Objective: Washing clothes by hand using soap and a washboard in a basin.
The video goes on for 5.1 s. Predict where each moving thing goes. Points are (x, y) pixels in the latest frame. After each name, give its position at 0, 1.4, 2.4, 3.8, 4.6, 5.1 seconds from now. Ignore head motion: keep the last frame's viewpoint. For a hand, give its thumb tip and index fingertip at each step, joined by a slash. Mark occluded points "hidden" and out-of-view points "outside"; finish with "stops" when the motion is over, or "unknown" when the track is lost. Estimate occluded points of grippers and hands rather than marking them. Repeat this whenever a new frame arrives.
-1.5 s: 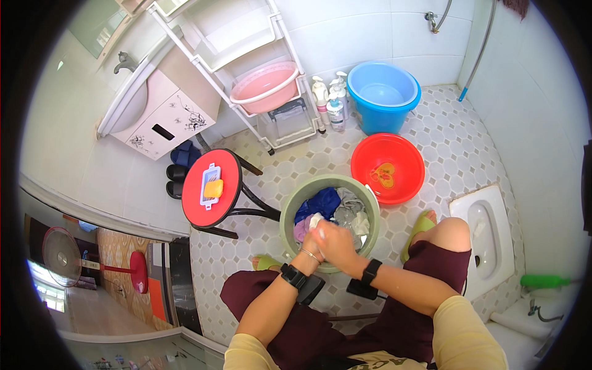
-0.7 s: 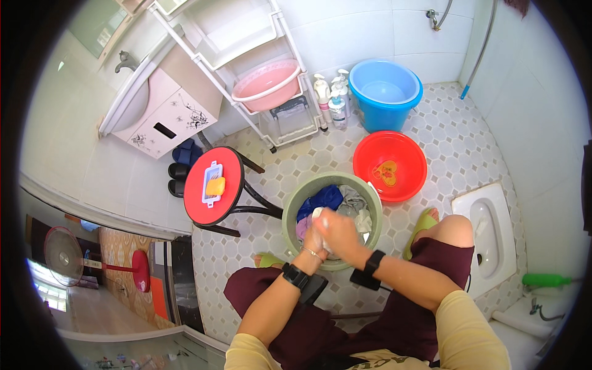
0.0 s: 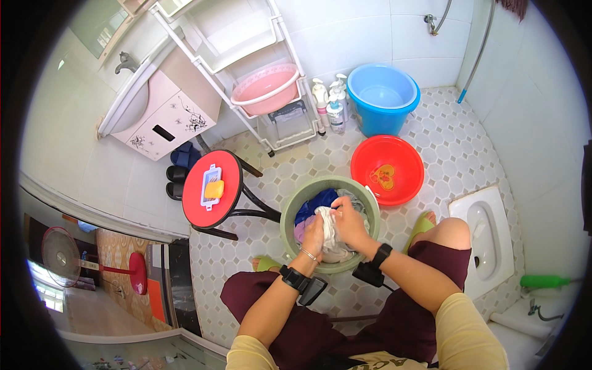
white garment: (328, 231) (333, 236) (332, 241) (315, 233) (329, 239) (315, 237)
left hand: (320, 214)/(330, 215) (333, 219)/(337, 221) (323, 213)/(334, 215) (307, 216)/(318, 215) (317, 215)/(322, 217) (310, 215)/(319, 216)
right hand: (333, 210)/(336, 210) (331, 204)/(333, 206) (322, 215)/(328, 220) (306, 225)/(310, 227) (323, 210)/(324, 208) (310, 231)/(312, 230)

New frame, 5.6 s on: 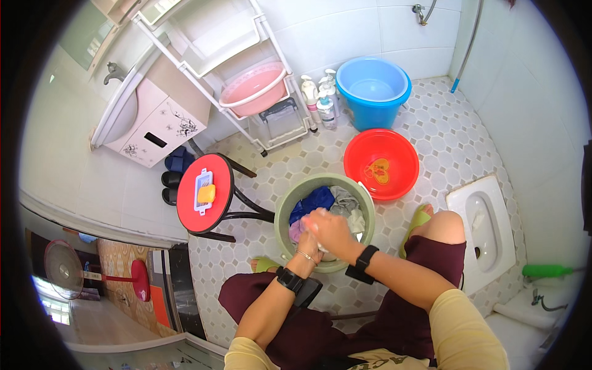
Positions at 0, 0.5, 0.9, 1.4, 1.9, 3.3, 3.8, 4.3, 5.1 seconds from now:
white garment: (323, 246) (326, 237) (313, 223) (313, 229) (317, 234) (329, 226) (304, 239) (315, 238) (311, 233)
left hand: (311, 219)/(324, 218) (323, 227)/(319, 222) (296, 215)/(291, 204) (299, 211)/(312, 210) (338, 234)/(328, 218) (326, 226)/(328, 228) (296, 216)/(305, 213) (298, 221)/(316, 214) (295, 208)/(303, 209)
right hand: (305, 225)/(314, 223) (314, 208)/(320, 204) (329, 223)/(333, 219) (309, 217)/(313, 209) (305, 224)/(314, 220) (327, 191)/(330, 199) (286, 241)/(296, 238) (301, 224)/(310, 223) (304, 225)/(301, 223)

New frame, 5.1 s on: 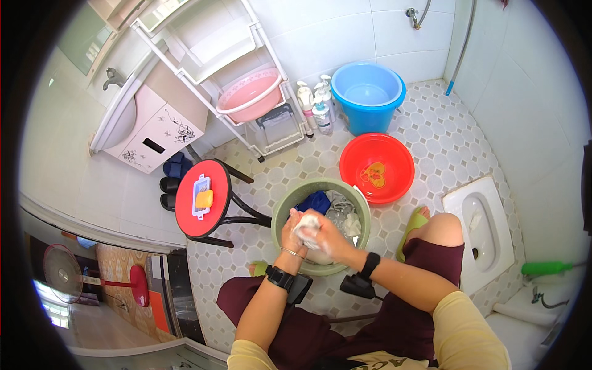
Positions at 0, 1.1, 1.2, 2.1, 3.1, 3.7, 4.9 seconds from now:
white garment: (310, 235) (338, 237) (342, 235) (333, 240) (314, 253) (328, 246) (321, 243)
left hand: (294, 211)/(302, 212) (284, 222)/(287, 222) (285, 221)/(289, 219) (296, 206)/(310, 210) (298, 231)/(307, 229) (321, 240)/(321, 238) (307, 230)/(310, 229)
right hand: (303, 227)/(300, 225) (318, 249)/(326, 229) (321, 246)/(327, 229) (337, 225)/(339, 225) (290, 230)/(297, 230) (337, 235)/(337, 230) (328, 223)/(332, 224)

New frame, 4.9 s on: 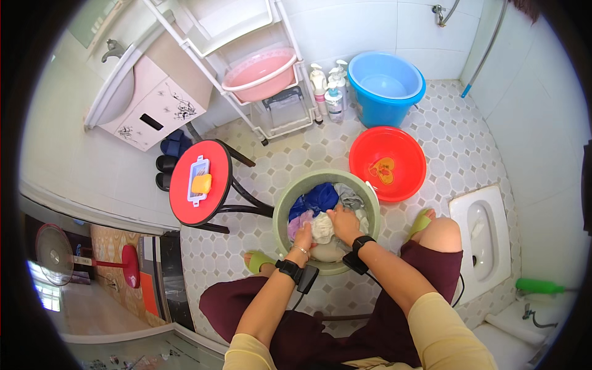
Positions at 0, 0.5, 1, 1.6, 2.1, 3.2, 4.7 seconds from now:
white garment: (323, 235) (321, 243) (311, 242) (326, 233) (325, 239) (323, 234) (337, 240)
left hand: (309, 220)/(312, 218) (313, 231)/(316, 229) (301, 214)/(312, 212) (312, 221)/(310, 215) (310, 220)/(315, 226) (314, 226)/(305, 221) (318, 202)/(330, 206)
right hand: (332, 215)/(336, 216) (329, 228)/(329, 229) (298, 217)/(299, 221) (336, 217)/(339, 212) (324, 222)/(324, 222) (332, 222)/(333, 220) (322, 203)/(329, 208)

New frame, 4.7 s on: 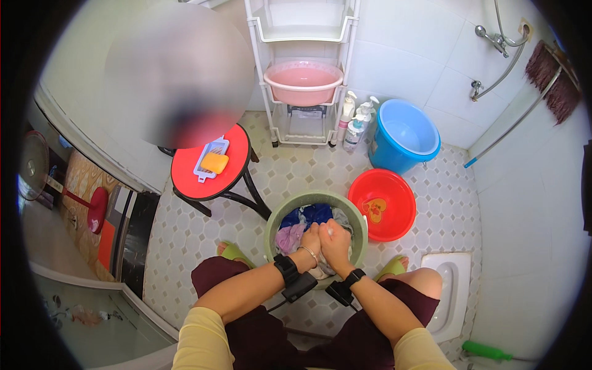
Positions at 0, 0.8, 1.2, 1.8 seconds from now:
white garment: (322, 261) (315, 251) (316, 245) (319, 238)
left hand: (314, 221)/(322, 228) (314, 234)/(318, 228) (314, 225)/(321, 226) (301, 214)/(319, 220)
right hand: (322, 224)/(325, 231) (326, 225)/(328, 218) (322, 233)/(326, 230) (346, 210)/(339, 210)

